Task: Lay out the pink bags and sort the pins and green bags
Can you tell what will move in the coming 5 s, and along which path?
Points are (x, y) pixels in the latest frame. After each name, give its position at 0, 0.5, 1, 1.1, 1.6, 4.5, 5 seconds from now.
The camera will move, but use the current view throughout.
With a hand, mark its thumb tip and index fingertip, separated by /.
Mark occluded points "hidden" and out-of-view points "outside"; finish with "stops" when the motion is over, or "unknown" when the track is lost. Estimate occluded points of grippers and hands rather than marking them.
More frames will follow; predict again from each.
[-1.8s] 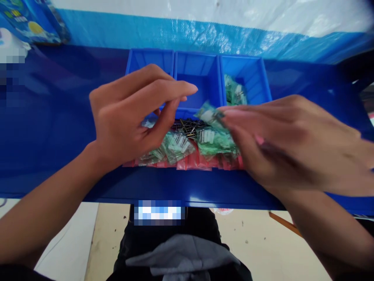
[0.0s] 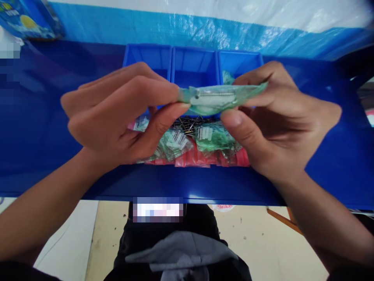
green bag of white plugs and screws: (222, 98) (200, 106) (253, 58) (257, 50) (233, 86) stops
green bag of white plugs and screws: (213, 137) (213, 137) (213, 137) (213, 137) (213, 137) (223, 93) (209, 97)
right hand: (222, 114)/(216, 112) (205, 147)/(200, 94) (266, 66)/(259, 66) (271, 57)/(291, 31) (246, 79)/(238, 78) (229, 107)/(229, 116) (219, 122)/(209, 79)

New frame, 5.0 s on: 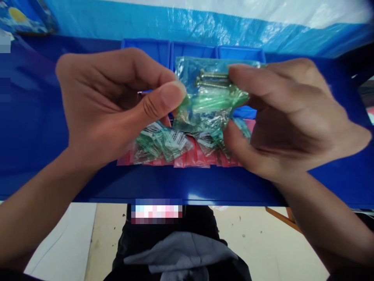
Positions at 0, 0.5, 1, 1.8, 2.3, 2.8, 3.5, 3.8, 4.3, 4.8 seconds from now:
green bag of white plugs and screws: (210, 94) (227, 91) (233, 89) (233, 89) (233, 89) (233, 89) (233, 89) hidden hidden hidden
green bag of white plugs and screws: (176, 143) (176, 143) (176, 143) (202, 129) (220, 120) hidden (220, 98) (261, 51) (235, 85) (236, 79)
left hand: (183, 89)/(181, 105) (171, 58)/(183, 99) (154, 30)/(159, 63) (154, 40)/(163, 66) (189, 131)/(220, 110) (179, 75)/(194, 26) (187, 118)/(197, 117) (180, 107)/(185, 103) (176, 110)/(179, 101) (171, 109)/(181, 101)

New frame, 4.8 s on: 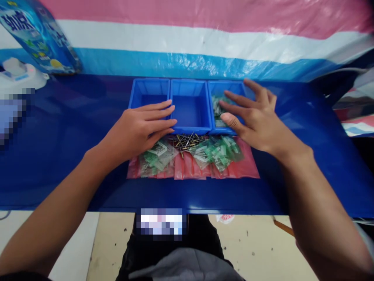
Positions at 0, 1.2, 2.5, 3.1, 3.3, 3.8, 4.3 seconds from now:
left hand: (172, 131)/(179, 125) (173, 133)/(178, 131) (173, 130)/(178, 117) (174, 136)/(178, 123) (171, 135)/(179, 123) (172, 137)/(179, 124) (174, 137)/(178, 126)
right hand: (221, 119)/(216, 103) (208, 131)/(204, 117) (212, 152)/(203, 143) (205, 178)/(186, 174) (203, 178)/(184, 175) (203, 176)/(186, 166) (209, 138)/(203, 132)

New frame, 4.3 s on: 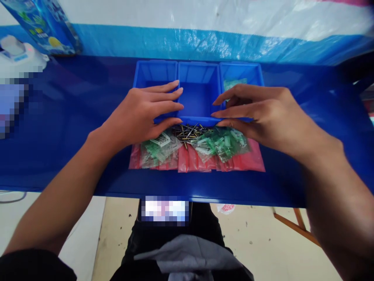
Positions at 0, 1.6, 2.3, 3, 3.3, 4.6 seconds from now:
green bag of white plugs and screws: (161, 144) (233, 106) (238, 92) (235, 84) stops
left hand: (181, 123)/(185, 111) (218, 94)/(238, 100) (183, 90)/(196, 72) (171, 85)/(185, 80) (171, 86)/(185, 80) (176, 109)/(183, 100)
right hand: (220, 126)/(213, 119) (242, 102)/(264, 78) (249, 100)/(241, 86) (233, 102)/(225, 85) unknown

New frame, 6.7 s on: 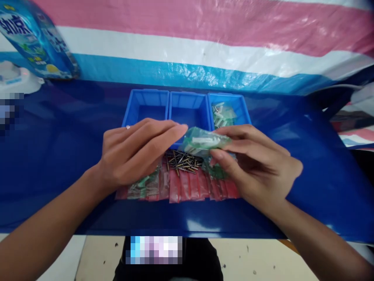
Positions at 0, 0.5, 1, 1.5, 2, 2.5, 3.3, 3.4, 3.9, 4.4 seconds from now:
green bag of white plugs and screws: (203, 142) (201, 149) (204, 154) (232, 123) (224, 135) stops
green bag of white plugs and screws: hidden hidden hidden (222, 166) (222, 166) (222, 166) (222, 166) (222, 166) (222, 166) (228, 156)
left hand: (168, 145)/(186, 136) (175, 144)/(194, 135) (176, 148)/(182, 146) (164, 130)/(166, 128) (165, 132)/(165, 131) (166, 132)/(166, 132) (172, 152)/(177, 137) (171, 151)/(177, 137) (170, 148)/(177, 138) (168, 144)/(186, 127)
right hand: (210, 153)/(212, 153) (212, 158)/(224, 129) (203, 159)/(198, 152) (242, 121)/(238, 110) (228, 138)/(227, 121) (221, 137)/(227, 121) (221, 152)/(219, 135) (215, 153)/(209, 139) (220, 172)/(225, 164) (239, 157)/(229, 163)

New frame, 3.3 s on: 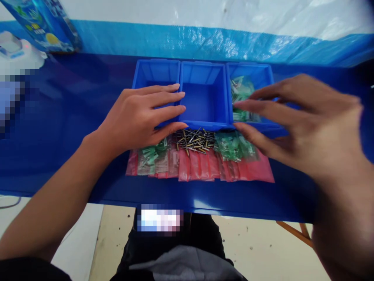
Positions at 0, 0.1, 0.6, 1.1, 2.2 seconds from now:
green bag of white plugs and screws: (237, 145) (237, 145) (237, 145) (250, 131) (214, 136)
left hand: (183, 129)/(189, 113) (182, 128)/(189, 113) (180, 125)/(189, 114) (179, 119)/(202, 95) (187, 122)/(204, 115)
right hand: (238, 130)/(238, 111) (231, 132)/(226, 115) (235, 152)/(242, 144) (263, 132)/(251, 138) (237, 136)/(234, 115)

